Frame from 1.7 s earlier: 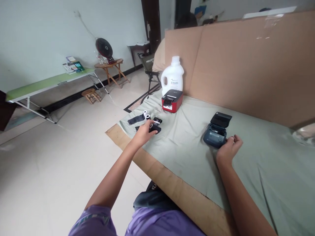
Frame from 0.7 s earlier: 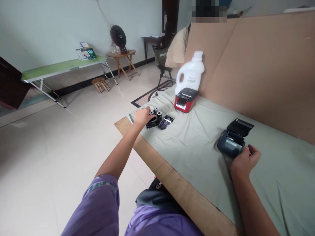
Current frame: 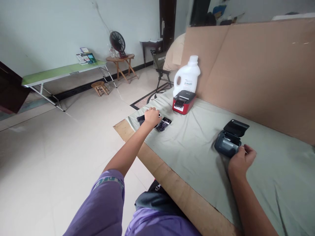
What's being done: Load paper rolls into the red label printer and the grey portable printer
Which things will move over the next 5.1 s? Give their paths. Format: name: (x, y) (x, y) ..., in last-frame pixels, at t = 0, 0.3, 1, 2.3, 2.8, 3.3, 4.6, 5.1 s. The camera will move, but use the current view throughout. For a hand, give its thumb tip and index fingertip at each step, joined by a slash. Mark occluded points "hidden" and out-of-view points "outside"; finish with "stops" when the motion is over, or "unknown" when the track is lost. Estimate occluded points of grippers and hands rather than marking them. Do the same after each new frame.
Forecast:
glossy black paper roll: (159, 117) (158, 113) (231, 140) (235, 138) (235, 137) (234, 136) (228, 140) (229, 141)
left hand: (161, 117)/(158, 115) (164, 117)/(166, 113) (231, 153)/(227, 132) (228, 162)/(231, 153) (226, 158)/(229, 150) (226, 159)/(230, 151) (222, 162)/(228, 156) (221, 166)/(228, 160)
right hand: (239, 146)/(243, 146) (242, 147)/(248, 144) (236, 131)/(232, 127) (236, 134)/(232, 128) (239, 130)/(233, 129) (239, 137)/(233, 127) (233, 139)/(230, 136) (244, 131)/(243, 129)

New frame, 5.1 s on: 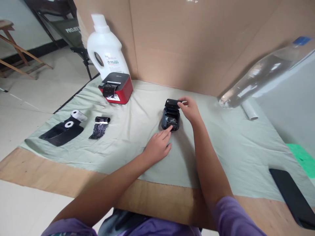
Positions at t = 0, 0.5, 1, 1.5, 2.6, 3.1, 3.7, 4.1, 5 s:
grey portable printer: (171, 118) (170, 119) (171, 121) (173, 120) (173, 119) (173, 120) (174, 120) (173, 119) (210, 118)
left hand: (170, 143)/(174, 135) (170, 144)/(173, 138) (168, 140)/(173, 139) (161, 127)/(163, 125) (167, 112)/(166, 110) (169, 112)/(166, 111) (170, 115)/(165, 110) (171, 115)/(169, 112) (200, 111)/(192, 107)
right hand: (179, 103)/(178, 101) (176, 114)/(175, 113) (172, 115)/(176, 109) (179, 112)/(178, 111) (178, 115)/(177, 112) (178, 114)/(177, 114) (175, 116)/(176, 115) (175, 116)/(175, 115) (213, 111)/(204, 115)

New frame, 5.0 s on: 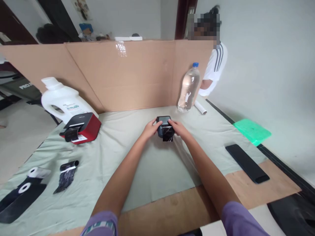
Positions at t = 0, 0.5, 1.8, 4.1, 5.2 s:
grey portable printer: (165, 127) (193, 120) stops
red label printer: (83, 128) (83, 128) (83, 128) (141, 138) (141, 138)
left hand: (159, 124)/(155, 121) (190, 115)/(190, 116) (54, 129)/(58, 129) (126, 145)/(131, 138) (130, 141)/(123, 148)

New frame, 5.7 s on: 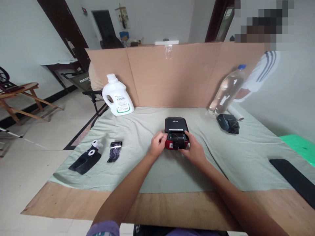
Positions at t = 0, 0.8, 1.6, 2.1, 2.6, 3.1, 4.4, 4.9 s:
black paper roll with white core: (93, 153) (93, 153) (93, 153) (93, 153) hidden hidden (114, 135) (174, 116)
black paper roll with curled tail: hidden hidden (175, 133) (174, 126) (113, 121) (115, 129) stops
left hand: (165, 135)/(164, 141) (164, 132)/(163, 121) (177, 130)/(180, 131) (171, 126)/(175, 125) (116, 121)/(113, 117) (111, 123)/(106, 121) (118, 137)/(113, 131) (172, 117)/(169, 113)
right hand: (181, 147)/(184, 132) (181, 148)/(184, 132) (182, 147)/(184, 133) (182, 147)/(184, 133) (180, 146)/(184, 132) (180, 146)/(185, 132) (181, 141)/(181, 131) (175, 120)/(174, 115)

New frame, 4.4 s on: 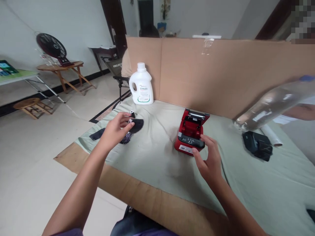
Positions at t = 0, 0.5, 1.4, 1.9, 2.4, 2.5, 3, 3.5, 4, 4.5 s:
black paper roll with white core: (131, 121) (196, 118) (198, 130) (191, 132) (192, 135) (192, 135) hidden hidden hidden hidden
left hand: (134, 124)/(131, 117) (191, 119)/(189, 114) (201, 148)/(201, 142) (193, 145)/(193, 142) (192, 145)/(195, 143) (192, 147)/(195, 145) (192, 147)/(196, 146) (182, 132)/(180, 124) stops
right hand: (195, 147)/(198, 137) (195, 123)/(194, 117) (198, 128)/(193, 126) (192, 130)/(187, 130) (213, 118)/(211, 120) (210, 117)/(208, 116) (204, 139)/(204, 135) (202, 138)/(203, 128) stops

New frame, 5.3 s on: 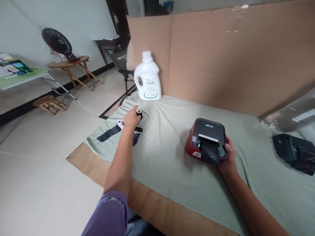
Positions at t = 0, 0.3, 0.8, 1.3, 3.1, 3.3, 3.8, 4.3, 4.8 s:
grey portable printer: (293, 151) (293, 151) (293, 151) (293, 151) (293, 151) (293, 151) (291, 153) (240, 140) (205, 136)
red label printer: (208, 141) (207, 141) (208, 141) (208, 140) (146, 106) stops
black paper roll with curled tail: (139, 114) (135, 112) (117, 127) (122, 127) hidden (124, 126) stops
left hand: (139, 116)/(138, 109) (136, 115)/(137, 109) (116, 128)/(121, 120) (122, 125)/(122, 119) (136, 105)/(139, 102) (175, 141)/(179, 135) (194, 188)/(202, 170) (194, 191)/(202, 174) (193, 192)/(201, 175)
right hand: (224, 143)/(221, 133) (223, 142)/(221, 134) (223, 143)/(221, 134) (223, 142)/(219, 135) (155, 114)/(155, 111) (205, 124)/(205, 120) (281, 138)/(309, 138) (229, 134)/(241, 128) (195, 131)/(206, 125)

